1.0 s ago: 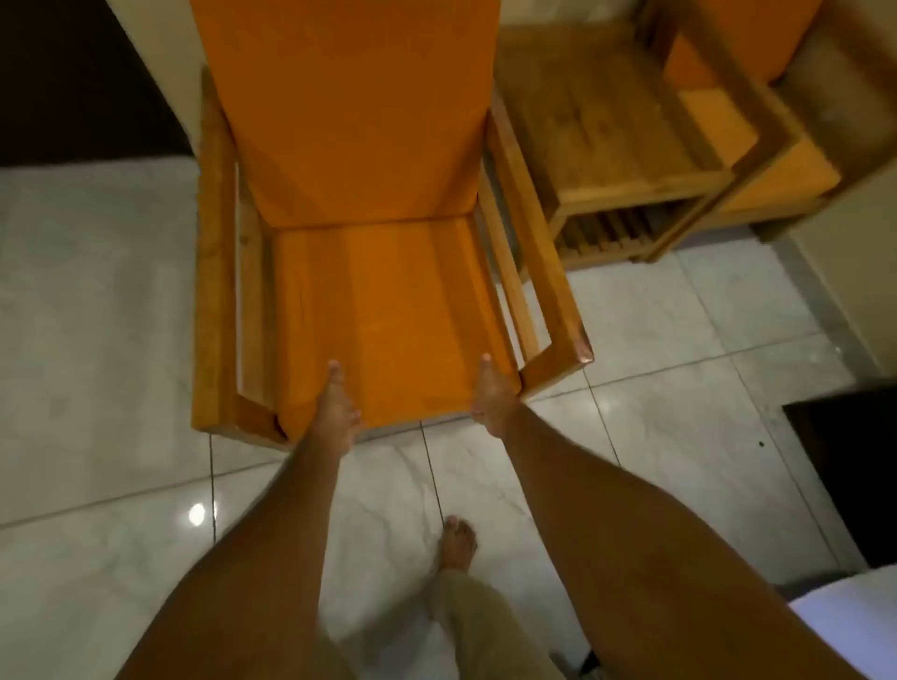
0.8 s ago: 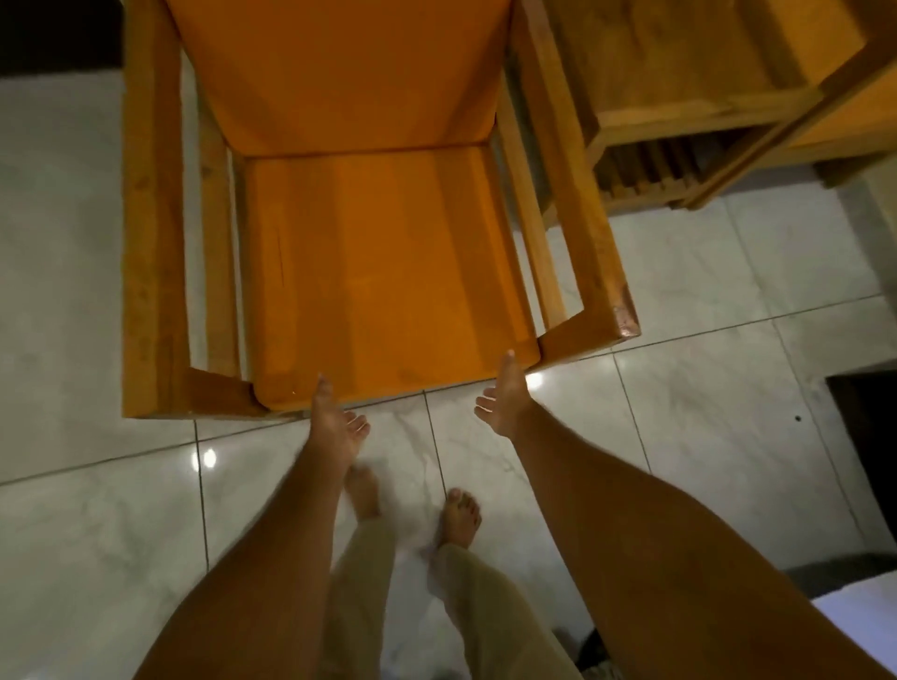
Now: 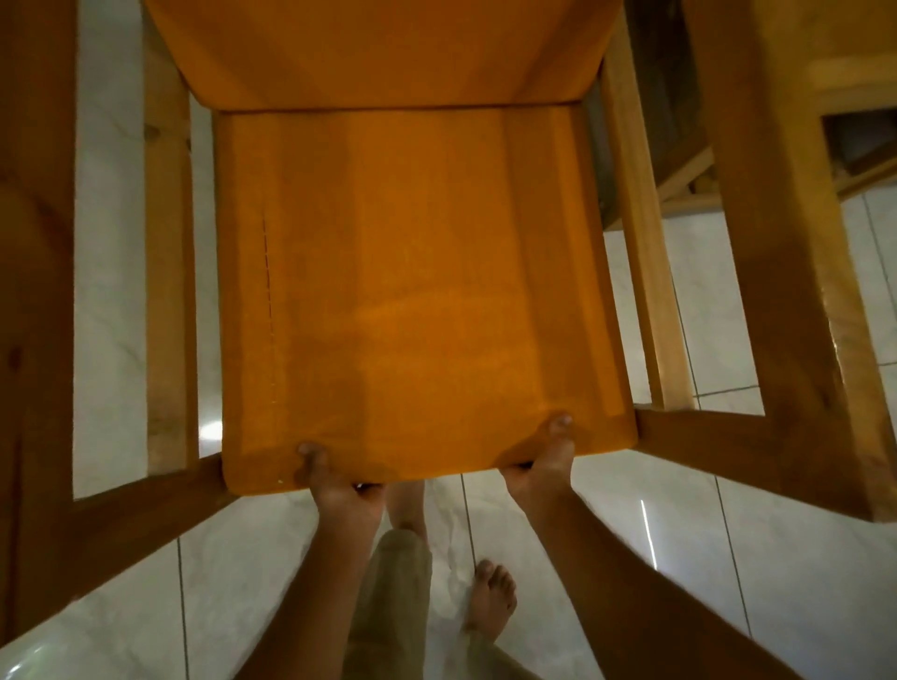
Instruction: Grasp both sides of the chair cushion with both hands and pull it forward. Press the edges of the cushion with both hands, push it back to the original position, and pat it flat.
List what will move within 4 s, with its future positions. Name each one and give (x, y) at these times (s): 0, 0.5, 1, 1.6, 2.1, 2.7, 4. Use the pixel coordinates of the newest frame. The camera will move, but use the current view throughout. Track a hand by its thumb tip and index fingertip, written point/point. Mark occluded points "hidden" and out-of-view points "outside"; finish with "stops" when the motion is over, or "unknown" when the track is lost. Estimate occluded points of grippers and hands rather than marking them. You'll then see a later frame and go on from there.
wooden armchair with orange cushions: (413, 217) (400, 104) (378, 33) (367, 11) outside stops
left hand: (315, 440)/(339, 432) (308, 303)/(327, 321) (301, 213)/(319, 256) (297, 173)/(311, 218) (279, 159)/(302, 211) outside outside
right hand: (558, 405)/(542, 404) (537, 290)/(530, 308) (512, 192)/(516, 223) (496, 168)/(510, 192) (492, 167)/(486, 194) outside/(487, 58) outside

